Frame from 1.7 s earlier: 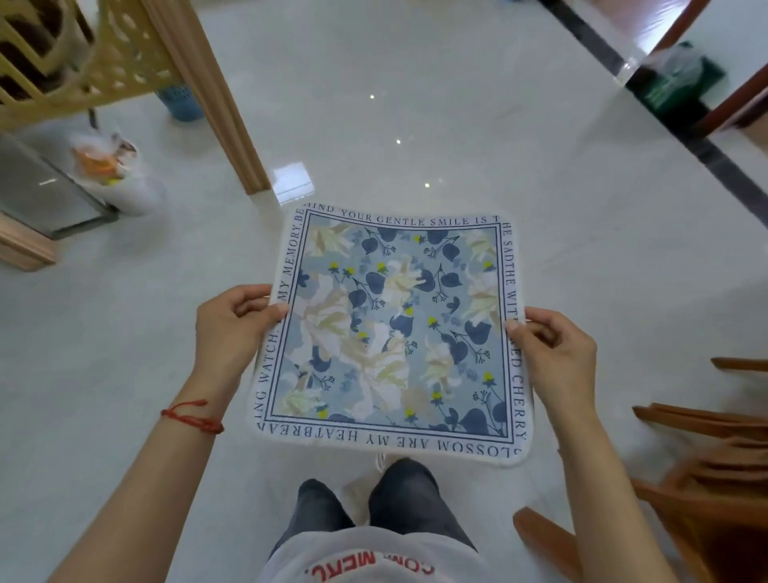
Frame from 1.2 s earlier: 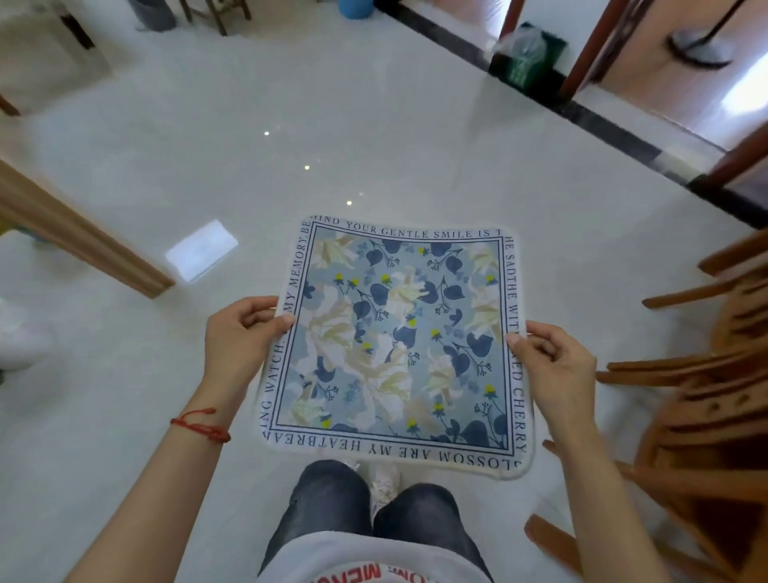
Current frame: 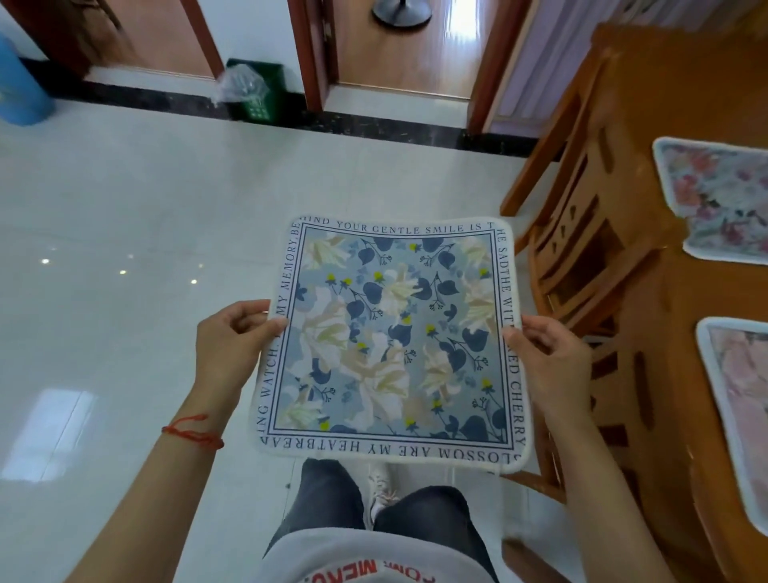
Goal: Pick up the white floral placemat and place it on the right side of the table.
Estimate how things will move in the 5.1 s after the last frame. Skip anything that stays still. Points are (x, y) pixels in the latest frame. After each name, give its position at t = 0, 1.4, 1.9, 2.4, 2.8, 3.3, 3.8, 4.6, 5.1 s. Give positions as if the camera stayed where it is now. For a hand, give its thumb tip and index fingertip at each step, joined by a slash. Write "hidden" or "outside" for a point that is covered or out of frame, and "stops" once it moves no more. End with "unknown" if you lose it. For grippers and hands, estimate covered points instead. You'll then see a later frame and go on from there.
blue floral placemat with lettered border: (394, 335) outside outside outside outside outside outside outside outside
left hand: (284, 317)/(273, 302) outside outside outside outside outside outside outside outside
right hand: (504, 325)/(509, 313) outside outside outside outside outside outside outside outside

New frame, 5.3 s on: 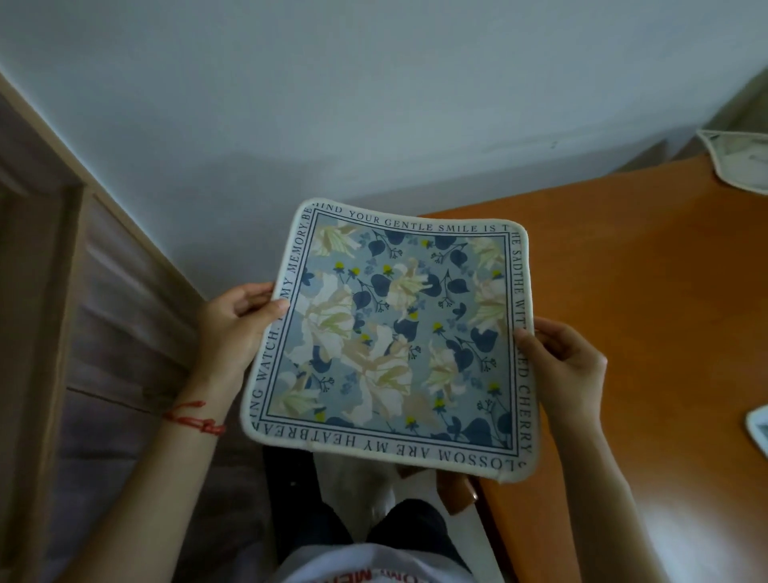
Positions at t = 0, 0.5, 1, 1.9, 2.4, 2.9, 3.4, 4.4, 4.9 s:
blue floral placemat with lettered border: (398, 329) (456, 293) (492, 300) (512, 325) stops
left hand: (286, 303)/(280, 286) (378, 224)/(380, 210) (453, 207)/(457, 197) (496, 243)/(498, 239) (496, 247)/(500, 243) (496, 253)/(505, 242) (497, 253)/(505, 244) (501, 269)/(509, 261) (543, 358)/(547, 350)
right hand: (518, 328)/(522, 320) (561, 307)/(568, 301) (573, 332)/(582, 330) (575, 361)/(580, 363) (582, 373)/(596, 380) (571, 369)/(610, 378) (573, 370)/(613, 381) (577, 380)/(609, 390) (577, 482)/(614, 499)

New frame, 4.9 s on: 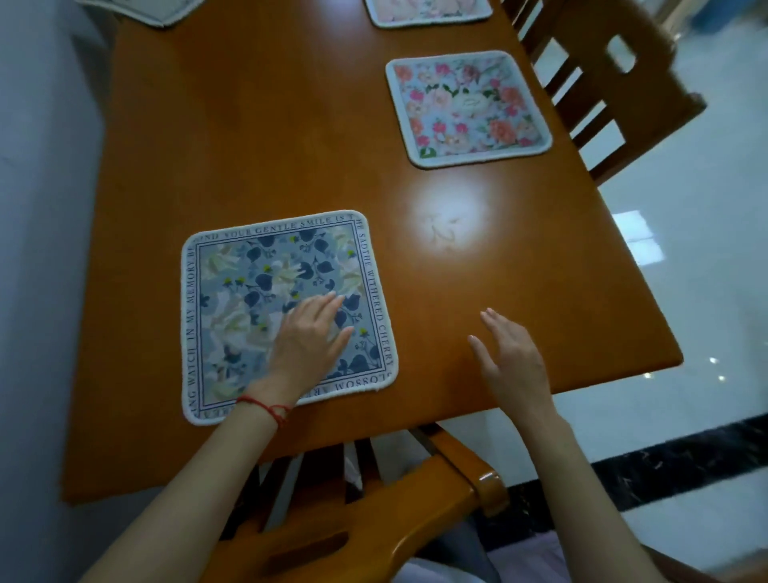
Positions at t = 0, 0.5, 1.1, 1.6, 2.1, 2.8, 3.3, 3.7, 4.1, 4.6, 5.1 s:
left hand: (350, 327)/(335, 309) (530, 353)/(506, 331) (714, 377)/(688, 351) outside/(752, 292) outside outside/(738, 123) (709, 27)/(673, 39) outside outside outside outside
right hand: (468, 338)/(481, 310) (631, 390)/(639, 372) outside outside outside outside outside/(767, 29) outside outside outside outside

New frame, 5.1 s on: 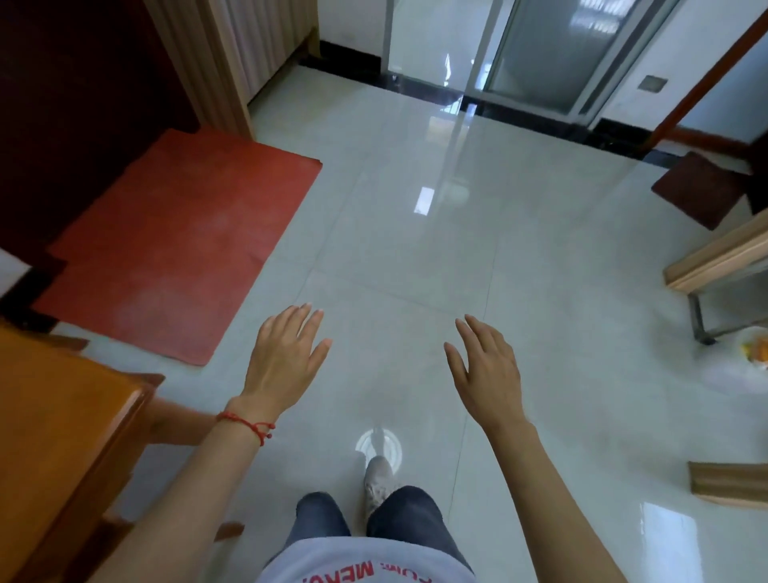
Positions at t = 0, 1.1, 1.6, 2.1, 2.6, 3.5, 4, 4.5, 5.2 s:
left hand: (328, 326)/(312, 323) (179, 123)/(173, 147) (100, 106)/(93, 136) outside outside outside outside outside outside
right hand: (450, 342)/(459, 326) (261, 103)/(267, 103) (167, 67)/(166, 69) (32, 49)/(44, 60) outside outside outside outside outside

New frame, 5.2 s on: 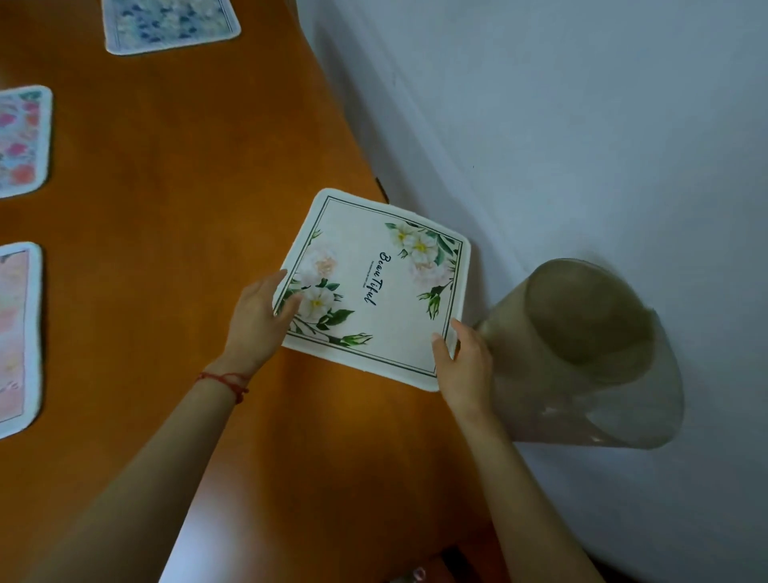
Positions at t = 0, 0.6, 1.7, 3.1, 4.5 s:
white floral "Beautiful" placemat: (373, 284) (374, 282) (344, 310) (247, 403) (238, 422)
left hand: (298, 296)/(284, 273) (294, 288)/(283, 269) (249, 331)/(243, 318) (112, 486)/(106, 482) (120, 547)/(116, 517)
right hand: (433, 333)/(447, 318) (431, 330)/(448, 313) (424, 342)/(432, 326) (350, 400)/(355, 381) (317, 381)/(329, 349)

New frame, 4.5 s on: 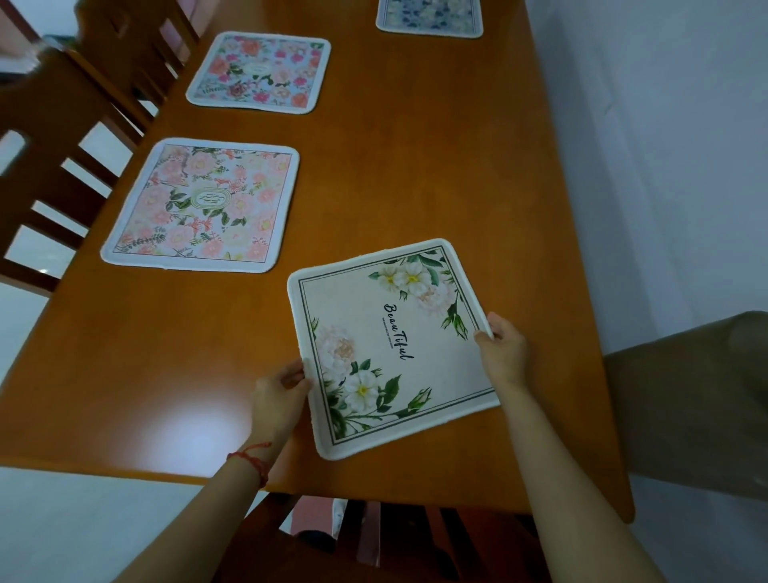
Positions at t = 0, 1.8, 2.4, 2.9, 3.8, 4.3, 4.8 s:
white floral "Beautiful" placemat: (394, 337) (392, 338) (399, 343) (405, 351) (413, 357) stops
left hand: (306, 378)/(305, 358) (323, 286)/(327, 268) (311, 342)/(309, 319) (309, 376)/(313, 353) (319, 367)/(323, 338) (318, 368)/(317, 344) (317, 371)/(319, 348)
right hand: (476, 330)/(490, 312) (480, 386)/(500, 368) (488, 344)/(505, 321) (488, 326)/(502, 303) (504, 384)/(515, 358) stops

